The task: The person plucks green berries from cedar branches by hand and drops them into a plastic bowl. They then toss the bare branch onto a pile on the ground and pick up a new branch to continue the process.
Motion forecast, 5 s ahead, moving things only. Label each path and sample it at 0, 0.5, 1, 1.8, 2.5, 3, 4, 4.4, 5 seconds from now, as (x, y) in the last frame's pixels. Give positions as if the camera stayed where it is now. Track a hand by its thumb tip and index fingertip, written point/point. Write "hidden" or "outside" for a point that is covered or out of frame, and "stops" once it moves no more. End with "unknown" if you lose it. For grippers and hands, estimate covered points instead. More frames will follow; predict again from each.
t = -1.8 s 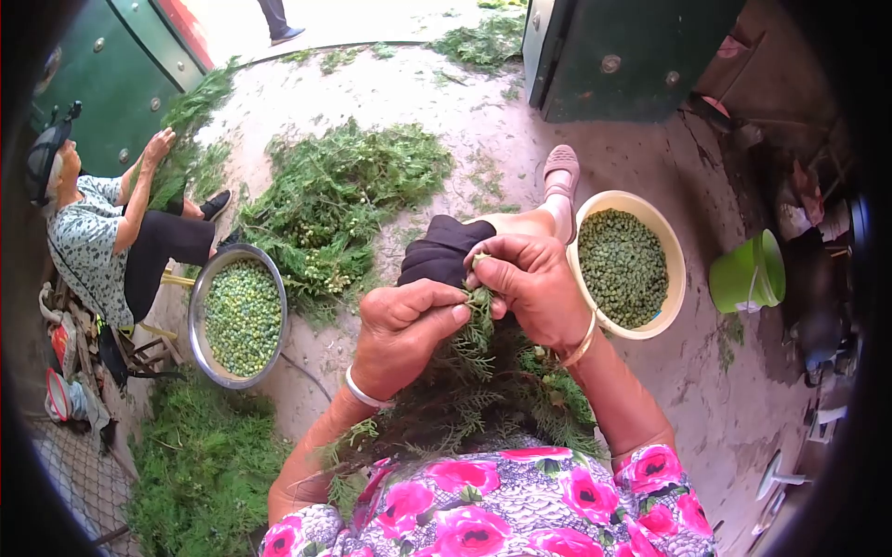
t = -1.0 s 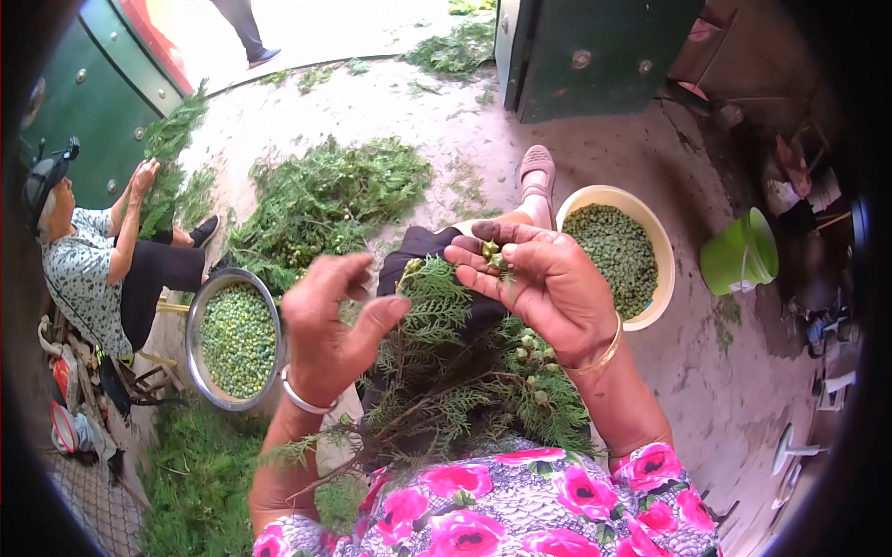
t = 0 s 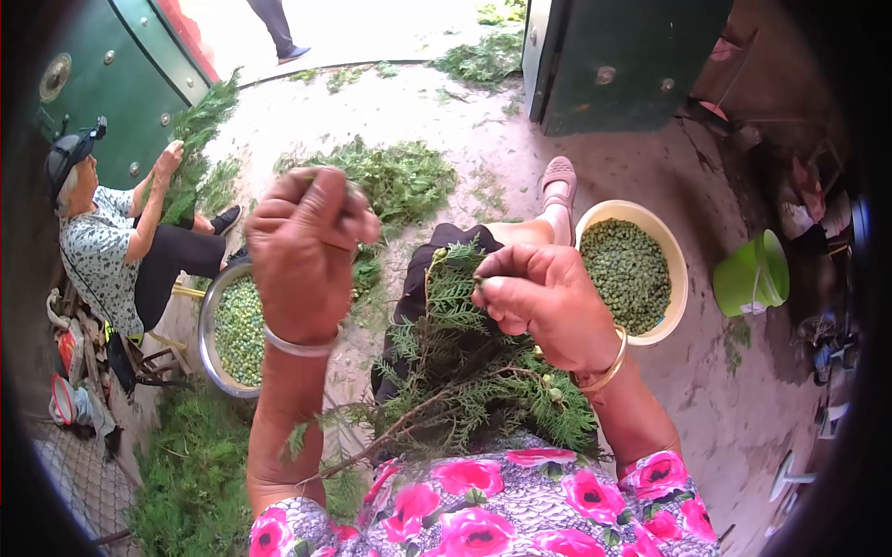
cedar branch with green berries: (460, 373) (463, 365) (465, 370) (488, 369) (488, 372) (430, 383) (538, 380) (547, 376) (539, 378)
left hand: (331, 176)/(343, 178) (451, 272)/(446, 264) (457, 282)/(444, 282) (382, 295)/(377, 244) (445, 400)/(453, 368) (537, 382)/(539, 334) (534, 367)/(532, 357) (532, 377)/(532, 370) (547, 367)/(541, 351)
right hand: (487, 291)/(475, 282) (486, 223)/(477, 231) (474, 282)/(471, 271) (658, 228)/(655, 214) (532, 363)/(526, 346) (549, 364)/(544, 342) (568, 319)/(564, 313) (615, 295)/(600, 295) (554, 344)/(557, 331)

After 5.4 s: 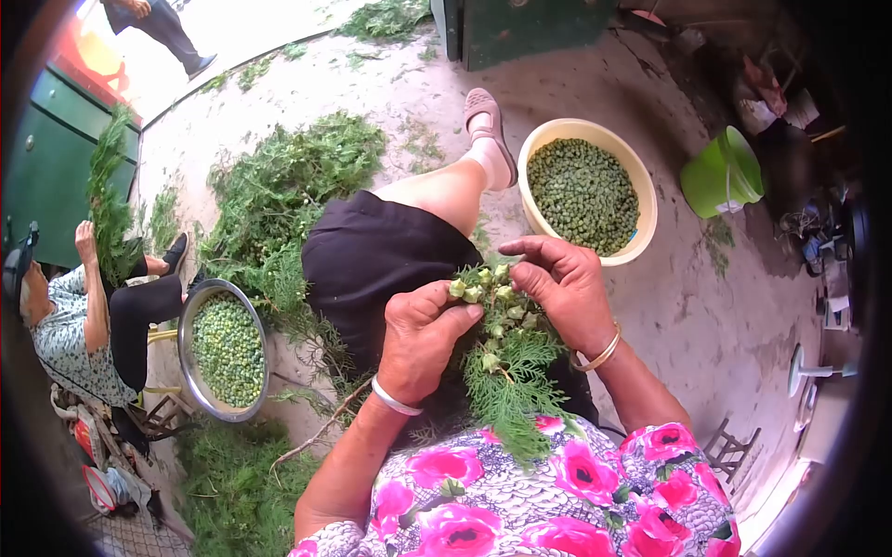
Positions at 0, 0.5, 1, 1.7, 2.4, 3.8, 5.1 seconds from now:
cedar branch with green berries: (488, 341) (494, 351) (492, 363) (507, 344) (510, 355) (510, 334) (519, 326)
handful of green berries: hidden hidden hidden (551, 278) (538, 285) (591, 261) hidden
left hand: (478, 312)/(486, 291) (489, 321)/(483, 324) (487, 315)/(484, 311) (474, 329)/(481, 324) (503, 322)/(491, 319) (493, 319)/(477, 323) (496, 323)/(483, 327)
right hand: (513, 269)/(506, 250) (495, 294)/(500, 301) (471, 303)/(476, 290) (546, 263)/(532, 266) (514, 289)/(521, 295) (596, 240)/(579, 239) (647, 153)/(648, 146)

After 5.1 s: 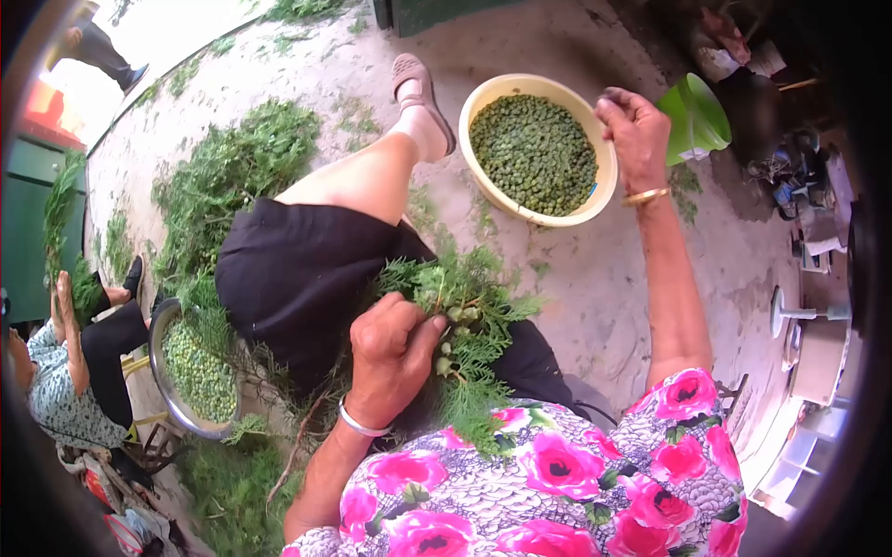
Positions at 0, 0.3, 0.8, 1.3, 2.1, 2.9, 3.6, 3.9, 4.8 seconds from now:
cedar branch with green berries: (457, 327) (455, 343) (432, 338) (444, 342) (439, 330) (439, 333) (440, 330) (439, 331) (430, 335)
handful of green berries: hidden hidden hidden (514, 251) hidden (515, 321) (532, 291) (518, 303) hidden
left hand: (435, 322)/(418, 330) (440, 316)/(425, 331) (434, 321)/(422, 330) (431, 318)/(415, 324) (431, 310)/(418, 312) (423, 308)/(405, 321) (414, 313)/(402, 322) (416, 323)/(403, 331) (416, 319)/(399, 332)
right hand: (600, 104)/(600, 95) (456, 307)/(451, 283) (449, 305)/(447, 287) (509, 240)/(493, 246) (441, 340)/(453, 331) (527, 299)/(511, 306) (542, 280)/(523, 282) (474, 326)/(484, 294) (439, 312)/(443, 294)

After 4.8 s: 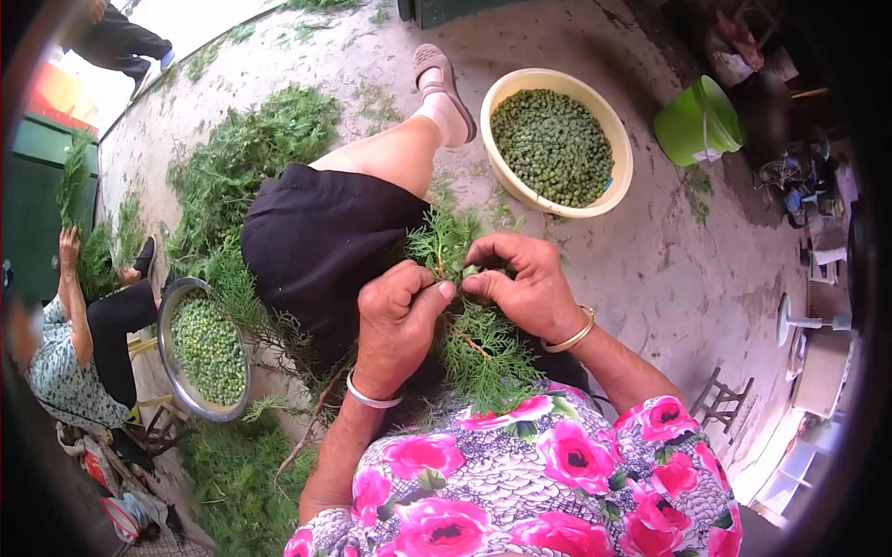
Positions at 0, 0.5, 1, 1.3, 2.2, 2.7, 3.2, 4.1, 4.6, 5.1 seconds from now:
cedar branch with green berries: (460, 304) (466, 299) (468, 297) (465, 292) (292, 227) (265, 230) (204, 217) (290, 97) (291, 92) (298, 81)
handful of green berries: hidden hidden (515, 275) (573, 245) hidden hidden hidden hidden hidden hidden
left hand: (446, 287)/(430, 299) (447, 290)/(430, 297) (450, 286)/(435, 296) (438, 281)/(423, 293) (257, 224)/(255, 176) (260, 291)/(254, 241) (205, 221)/(199, 184) (285, 93)/(286, 91) (293, 89)/(292, 85) (297, 82)/(295, 79)
right hand: (469, 282)/(473, 264) (516, 272)/(518, 266) (486, 295)/(492, 286) (576, 242)/(565, 229) (438, 227)/(439, 150) (307, 194)/(275, 130) (244, 169)/(234, 55) (307, 58)/(304, 49) (313, 70)/(315, 60) (320, 64)/(320, 59)

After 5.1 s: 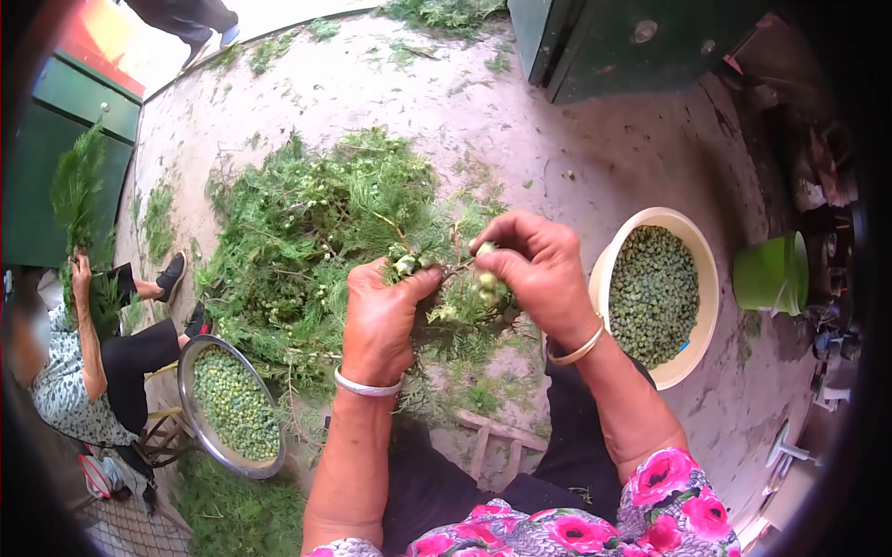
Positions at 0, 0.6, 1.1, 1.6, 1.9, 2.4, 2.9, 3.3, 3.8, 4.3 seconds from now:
cedar branch with green berries: (443, 272) (419, 270) (431, 271) (398, 259) (395, 261) (402, 259) (396, 258) (371, 249) (387, 253) (410, 257)
handful of green berries: hidden hidden hidden (524, 208) (478, 282) (466, 284) (454, 287) (444, 289) (441, 296) hidden
left hand: (441, 271)/(436, 259) (409, 263)/(409, 250) (432, 266)/(432, 251) (388, 262)/(378, 247) (388, 260)/(378, 246) (399, 261)/(397, 246) (386, 256)/(382, 247) (360, 249)/(347, 238) (388, 252)/(372, 241) (415, 263)/(403, 247)
right hand: (488, 254)/(488, 240) (455, 287)/(447, 258) (489, 221)/(480, 218) (537, 196)/(529, 186) (433, 294)/(451, 285) (443, 269)/(458, 279) (436, 301)/(442, 313) (455, 277)/(422, 277) (415, 307)/(432, 293) (459, 256)/(455, 274)

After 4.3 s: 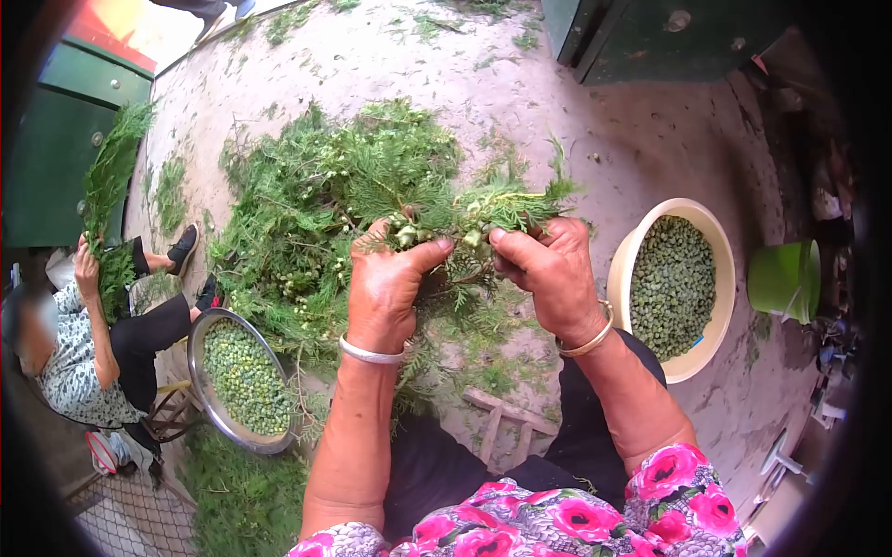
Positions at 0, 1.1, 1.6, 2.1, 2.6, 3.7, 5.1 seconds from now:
cedar branch with green berries: (446, 234) (454, 257) (468, 252) (456, 247) (477, 255) (470, 257) (469, 266)
handful of green berries: hidden (571, 209) (563, 215) (556, 222) hidden (565, 202) hidden
left hand: (450, 241)/(437, 223) (442, 238)/(444, 237) (451, 237)/(449, 234) (441, 234)/(443, 229) (473, 245)/(464, 234) (453, 243)/(457, 235) (442, 262)/(450, 246)
right hand: (500, 235)/(494, 254) (571, 195)/(562, 187) (487, 249)/(481, 232) (560, 184)/(552, 195) (498, 241)/(503, 225) (565, 185)/(551, 196) (541, 195)/(533, 194)

